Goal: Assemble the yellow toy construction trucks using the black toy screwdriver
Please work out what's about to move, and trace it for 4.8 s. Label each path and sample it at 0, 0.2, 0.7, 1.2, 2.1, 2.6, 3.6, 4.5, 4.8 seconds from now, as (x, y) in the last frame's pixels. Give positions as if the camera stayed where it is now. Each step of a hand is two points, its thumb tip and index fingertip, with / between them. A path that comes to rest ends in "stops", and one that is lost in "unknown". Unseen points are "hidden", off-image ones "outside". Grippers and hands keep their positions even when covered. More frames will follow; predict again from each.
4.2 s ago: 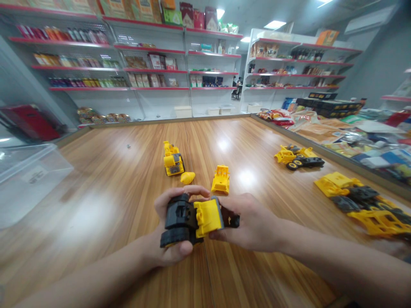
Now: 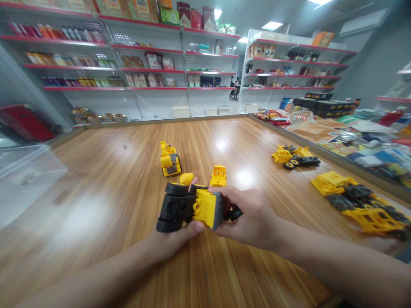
yellow and black toy truck with gray cab roof: (191, 208) (190, 204) (189, 198) (206, 207) (215, 206) (198, 188) (198, 190) (201, 198) (203, 199)
black toy screwdriver: (234, 213) (232, 211) (230, 208) (239, 183) (233, 192) (240, 185) (221, 222) (223, 209) (223, 208)
left hand: (206, 219)/(202, 178) (206, 216)/(202, 179) (199, 208)/(181, 172) (201, 212)/(195, 179) (209, 222)/(207, 182) (190, 188)/(191, 179) (195, 190)/(192, 180) (203, 198)/(198, 186) (204, 200)/(199, 187)
right hand: (214, 224)/(210, 195) (211, 222)/(207, 190) (209, 214)/(209, 185) (223, 182)/(224, 194) (217, 220)/(230, 202) (222, 187)/(234, 195) (219, 226)/(217, 229) (216, 210)/(206, 210) (218, 209)/(209, 208)

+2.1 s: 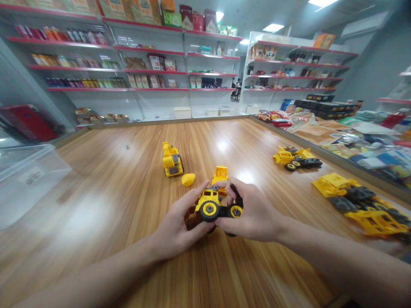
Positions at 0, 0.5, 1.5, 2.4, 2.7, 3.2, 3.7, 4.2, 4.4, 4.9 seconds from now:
yellow and black toy truck with gray cab roof: (217, 207) (200, 188) (200, 191) (203, 198) stops
black toy screwdriver: (236, 192) (242, 186) (223, 222) (225, 210) (225, 209) (227, 212) (229, 214) (226, 221) (232, 210) (229, 211)
small gray toy screw: hidden (210, 214) hidden hidden (208, 207) (206, 196) hidden hidden hidden hidden
left hand: (211, 222)/(209, 183) (192, 189)/(193, 179) (197, 190)/(194, 181) (205, 199)/(200, 187) (206, 200)/(201, 187) (200, 193)/(199, 189) stops
right hand: (219, 221)/(232, 202) (224, 188)/(236, 195) (221, 227)/(219, 230) (218, 210)/(209, 211) (220, 209)/(211, 208) (230, 191)/(225, 191) (220, 212)/(215, 207) (216, 220)/(206, 207) (219, 208)/(212, 199) (218, 217)/(204, 198)

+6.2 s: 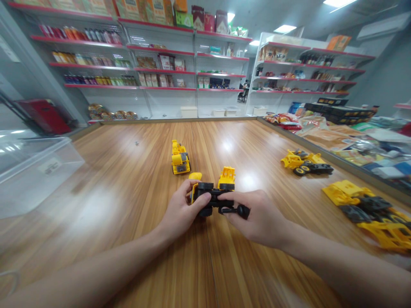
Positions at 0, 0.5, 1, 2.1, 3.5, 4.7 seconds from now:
black toy screwdriver: (238, 210) (236, 213) (237, 209) (236, 210) (232, 202) (227, 197)
right hand: (229, 213)/(218, 201) (230, 215)/(212, 199) (228, 210)/(218, 204) (224, 211)/(219, 204) (229, 203)/(222, 199) (234, 203)/(220, 192)

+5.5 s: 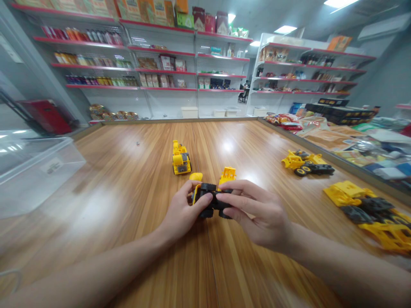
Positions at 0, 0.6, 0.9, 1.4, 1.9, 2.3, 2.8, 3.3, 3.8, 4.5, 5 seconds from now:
yellow and black toy truck with gray cab roof: (213, 199) (212, 197) (213, 199) (214, 200) (211, 200) (206, 193) (210, 207) (209, 206) (203, 189) (208, 205) (213, 216)
black toy screwdriver: (226, 198) (225, 200) (225, 197) (225, 203) (228, 201) (232, 193) (237, 200) (240, 202) (236, 192) (243, 202) (240, 210)
left hand: (211, 195)/(207, 189) (212, 195)/(207, 189) (212, 195)/(207, 189) (212, 195)/(207, 189) (207, 193)/(202, 186) (210, 216)/(189, 197) (208, 229)/(191, 224) (208, 227)/(192, 221) (199, 200)/(188, 187) (193, 198)/(199, 183) (213, 227)/(220, 201)
right hand: (232, 210)/(218, 199) (233, 210)/(216, 205) (236, 207)/(217, 199) (232, 209)/(218, 198) (230, 206)/(224, 198) (232, 199)/(227, 189) (234, 205)/(226, 200) (233, 206)/(230, 209) (235, 195)/(232, 199) (227, 210)/(225, 199) (243, 215)/(232, 215)

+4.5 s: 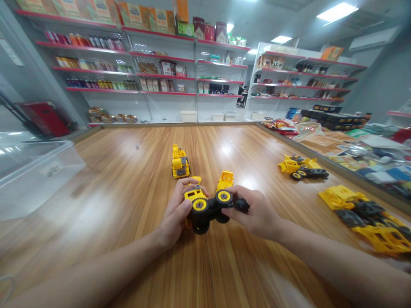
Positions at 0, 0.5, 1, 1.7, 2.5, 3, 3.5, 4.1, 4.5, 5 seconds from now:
yellow and black toy truck with gray cab roof: (207, 208) (212, 219) (210, 217) (211, 216) (212, 217) (212, 217) (211, 217) stops
black toy screwdriver: (240, 204) (237, 213) (237, 188) (245, 182) (234, 196) (243, 183) (244, 183) (246, 198) (247, 197) (248, 182)
yellow toy truck rear body piece: (225, 181) (225, 181) (226, 184) (227, 187) (220, 187) (225, 184) (225, 185) (224, 204) (223, 204) (236, 181)
left hand: (192, 201)/(198, 186) (211, 230)/(218, 204) (208, 226)/(213, 199) (210, 225)/(217, 206) (208, 224)/(216, 207) (210, 226)/(218, 208) (209, 225)/(216, 206) (207, 222)/(213, 195) (208, 220)/(213, 194) (211, 219)/(216, 196)
right hand: (225, 212)/(223, 201) (240, 218)/(230, 217) (232, 193)/(225, 183) (239, 183)/(244, 192) (224, 199)/(219, 195) (232, 187)/(235, 181) (237, 186)/(239, 189) (239, 208)/(233, 201) (241, 203)/(233, 200) (244, 183)/(242, 186)

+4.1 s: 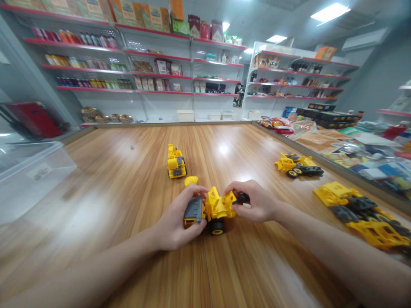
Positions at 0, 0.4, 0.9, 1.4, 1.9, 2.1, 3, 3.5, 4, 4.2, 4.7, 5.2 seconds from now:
yellow and black toy truck with gray cab roof: (205, 215) (205, 214) (206, 214) (207, 214) (207, 214) (207, 215) (208, 216) (207, 215) (207, 214) (207, 214) (207, 225) (207, 241)
black toy screwdriver: (243, 198) (244, 196) (244, 181) (241, 187) (238, 189) (235, 196) (247, 183) (237, 202) (246, 186) (240, 189) (232, 201) (235, 205)
yellow toy truck rear body piece: (220, 204) (219, 204) (233, 180) (240, 188) (234, 188) (222, 196) (223, 204) (220, 208) (221, 208) (221, 208) (224, 221) (227, 241)
left hand: (203, 222)/(209, 195) (204, 221)/(209, 194) (207, 220)/(212, 196) (208, 220)/(211, 198) (206, 223)/(212, 198) (207, 225)/(214, 196) (206, 226)/(213, 201) (208, 224)/(215, 203) (211, 220)/(214, 204) (210, 220)/(213, 204) (210, 234)/(217, 215) (208, 253)/(222, 231)
right hand: (236, 208)/(229, 201) (237, 202)/(229, 199) (240, 182)/(239, 185) (231, 190)/(236, 191) (232, 196)/(226, 187) (224, 206)/(217, 194) (233, 185)/(231, 182) (222, 210)/(222, 200) (232, 183)/(227, 191) (232, 190)/(228, 198) (227, 211)/(218, 208) (233, 211)/(220, 211)

